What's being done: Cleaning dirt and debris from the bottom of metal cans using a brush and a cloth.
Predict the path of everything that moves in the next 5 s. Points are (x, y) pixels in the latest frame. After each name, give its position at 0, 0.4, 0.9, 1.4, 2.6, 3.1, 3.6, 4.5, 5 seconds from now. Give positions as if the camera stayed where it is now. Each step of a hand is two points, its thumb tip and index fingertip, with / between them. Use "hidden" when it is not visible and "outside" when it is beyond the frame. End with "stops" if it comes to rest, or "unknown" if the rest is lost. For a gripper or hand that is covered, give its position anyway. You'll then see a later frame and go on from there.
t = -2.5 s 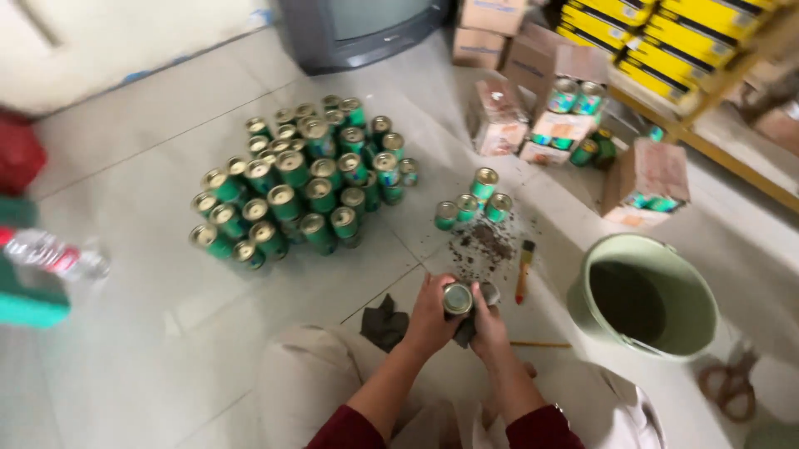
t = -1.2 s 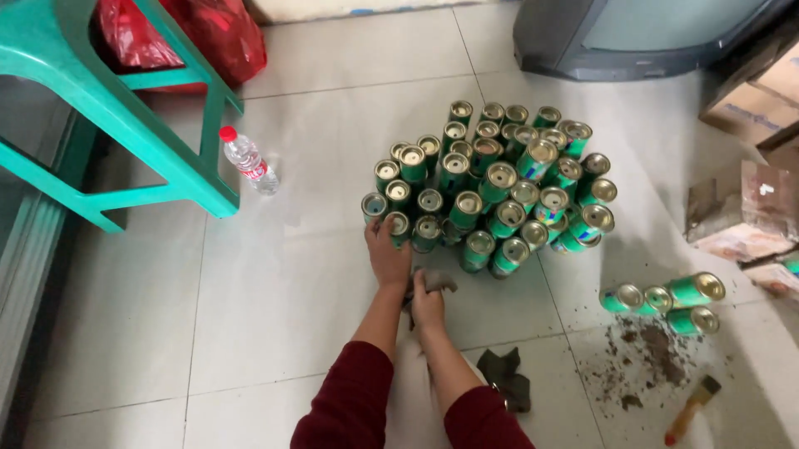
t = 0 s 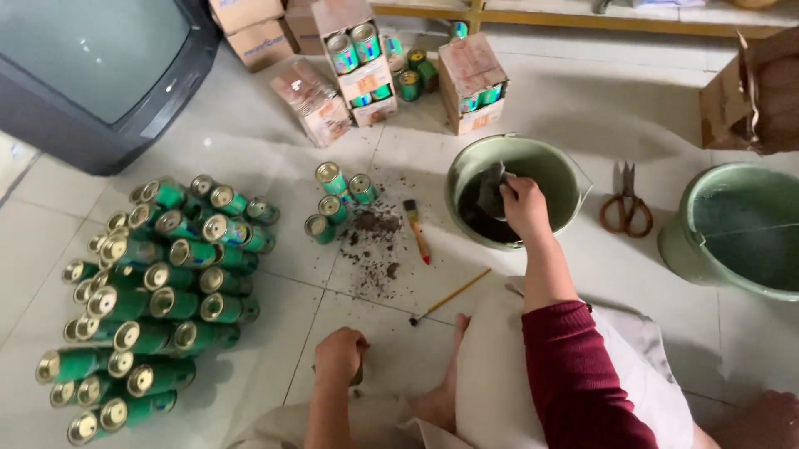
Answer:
dark grey cloth: (492, 191) (495, 205) (499, 221) (513, 185) hidden hidden hidden hidden hidden
light grey cloth: (357, 369) (322, 357) stops
left hand: (362, 344)/(364, 350) (390, 319)/(378, 310) (489, 215)/(488, 214) (530, 205)/(512, 206) (516, 154)/(511, 170) (493, 183)/(492, 198) (489, 208)/(484, 202) (523, 163)/(512, 170) (513, 162)/(515, 176)
right hand: (505, 188)/(505, 181) (491, 228)/(487, 232) (502, 208)/(496, 202) (520, 169)/(516, 170) (515, 158)/(503, 190) (509, 170)/(510, 196) (514, 175)/(516, 179) (522, 156)/(503, 183) (513, 156)/(499, 179)

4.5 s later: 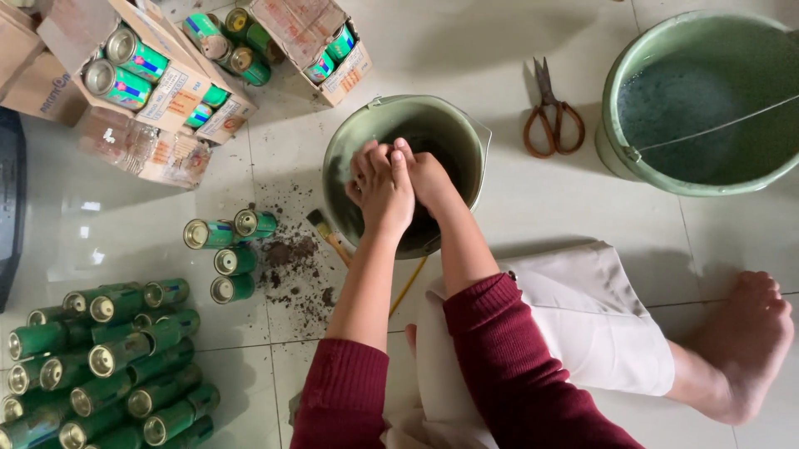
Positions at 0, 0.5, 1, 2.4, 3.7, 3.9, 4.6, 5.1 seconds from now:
left hand: (397, 150)/(394, 153) (380, 160)/(399, 163) (370, 164)/(390, 164) (399, 142)/(417, 169) (403, 157)/(403, 166) (413, 155)/(399, 150) (364, 212)/(354, 188) (369, 208)/(361, 181)
right hand: (394, 141)/(393, 171) (387, 138)/(388, 166) (392, 137)/(383, 151) (408, 125)/(391, 139) (388, 112)/(379, 114) (413, 114)/(396, 119) (388, 128)/(385, 170) (380, 126)/(376, 152)

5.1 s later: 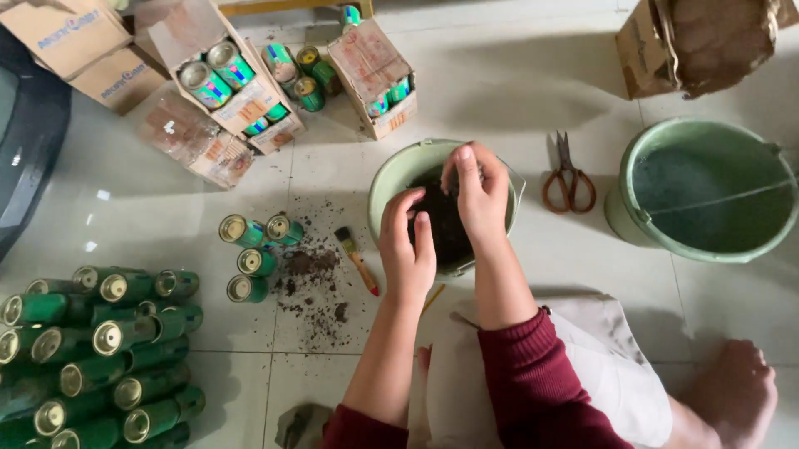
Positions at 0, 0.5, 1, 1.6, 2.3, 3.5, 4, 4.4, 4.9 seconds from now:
small green metal can: (246, 288) (246, 288) (246, 288) (246, 288) (249, 299) (280, 369) (301, 359) (308, 349) (308, 354)
dark grey cloth: hidden (454, 189) (413, 237) (345, 402) (384, 401) (384, 401) (384, 401) (384, 401) (292, 392)
thin yellow-handled brush: (432, 299) (432, 299) (432, 299) (432, 299) (431, 305) (326, 341) (356, 330) (402, 319) (402, 319)
left hand: (427, 216)/(424, 192) (443, 243)/(425, 211) (351, 335)/(343, 312) (276, 357)/(275, 345) (246, 295)/(231, 299) (278, 374)/(249, 369) (297, 369)/(274, 355) (274, 360)/(295, 358) (273, 361)/(291, 354)
right hand: (451, 149)/(440, 170) (446, 196)/(448, 182) (416, 229)/(414, 220) (360, 408)/(350, 392) (371, 368)/(380, 358) (297, 358)/(301, 353) (339, 339)/(341, 337) (388, 370)/(378, 355) (313, 378)/(309, 370)

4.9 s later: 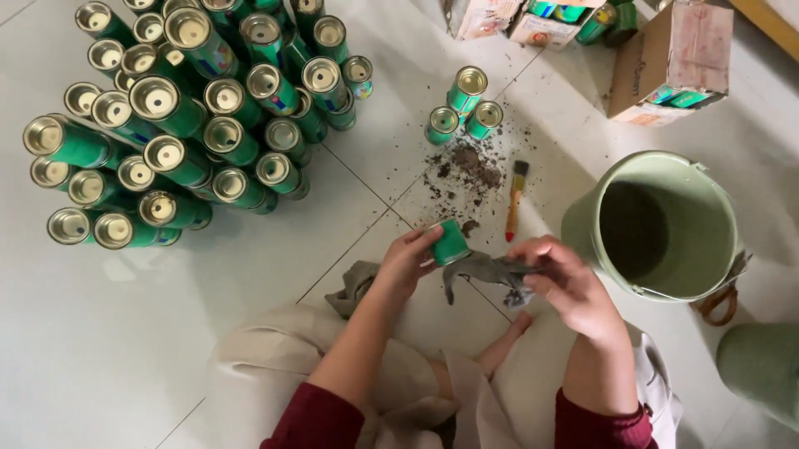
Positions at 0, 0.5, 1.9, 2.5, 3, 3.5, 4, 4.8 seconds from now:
small green metal can: (449, 243) hidden (429, 293) hidden hidden hidden hidden hidden
dark grey cloth: (489, 273) (440, 238) (435, 248) (448, 226) (441, 240) (434, 235) (424, 236) (437, 243)
left hand: (442, 227)/(440, 231) (436, 227)/(438, 231) (418, 237)/(415, 212) (428, 240)/(436, 237) (414, 240)/(432, 240) (392, 238)/(408, 225) (383, 242)/(385, 219) (421, 244)/(424, 219)
right hand: (525, 279)/(527, 270) (481, 298)/(492, 285) (468, 221)/(448, 232) (447, 233)/(451, 244) (421, 256)/(446, 258) (449, 251)/(455, 258) (441, 261)/(451, 263) (457, 224)/(444, 235)

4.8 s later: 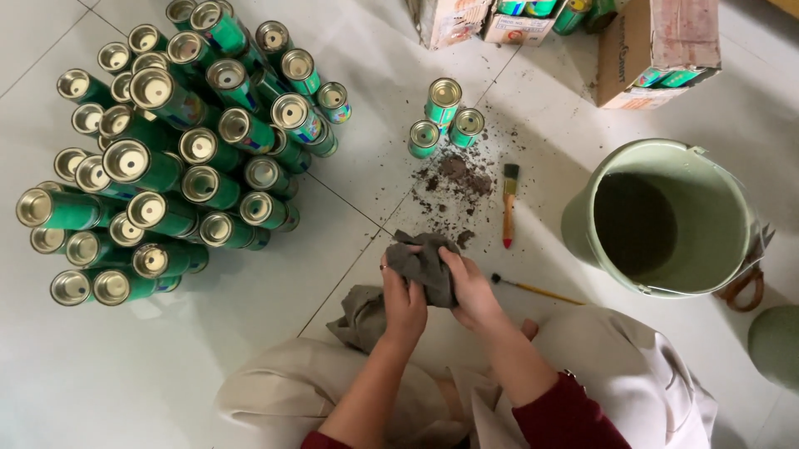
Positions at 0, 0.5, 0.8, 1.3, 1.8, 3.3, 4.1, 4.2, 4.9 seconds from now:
small green metal can: hidden (456, 268) (469, 282) (409, 265) (421, 258) (429, 264) (355, 220) (356, 221) (443, 255)
dark grey cloth: (424, 263) (477, 259) (479, 256) (524, 253) (461, 246) (479, 258) (465, 342) stops
light grey cloth: (361, 317) (361, 317) (361, 317) (361, 317) (361, 317) (361, 317) (420, 308) (454, 285) (463, 261)
left hand: (408, 267)/(408, 240) (480, 293)/(448, 243) (481, 306)/(455, 246) (387, 247)/(434, 257) (394, 248)/(435, 245) (405, 258)/(422, 260) (330, 232)/(359, 227) (330, 234)/(361, 227) (414, 259)/(442, 257)
right hand: (440, 244)/(433, 253) (472, 236)/(456, 247) (481, 232)/(467, 250) (544, 214)/(524, 231) (487, 262)/(469, 258) (486, 238)/(487, 267) (426, 298)/(420, 293) (471, 269)/(471, 257) (450, 314)/(433, 277)

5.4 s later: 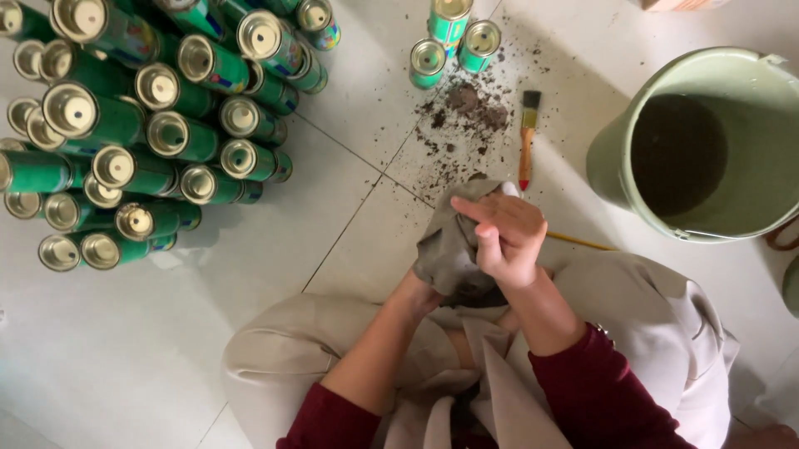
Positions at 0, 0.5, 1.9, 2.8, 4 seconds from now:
light grey cloth: (453, 246) (459, 264) (458, 248) (478, 252) (493, 190)
left hand: (441, 245)/(458, 238) (468, 260)/(473, 247) (443, 240)/(466, 243) (472, 254)/(480, 248) (441, 220)/(464, 237)
right hand: (481, 232)/(456, 207) (485, 227)/(473, 250) (493, 205)/(501, 231) (529, 204)/(536, 241) (520, 179)/(490, 177)

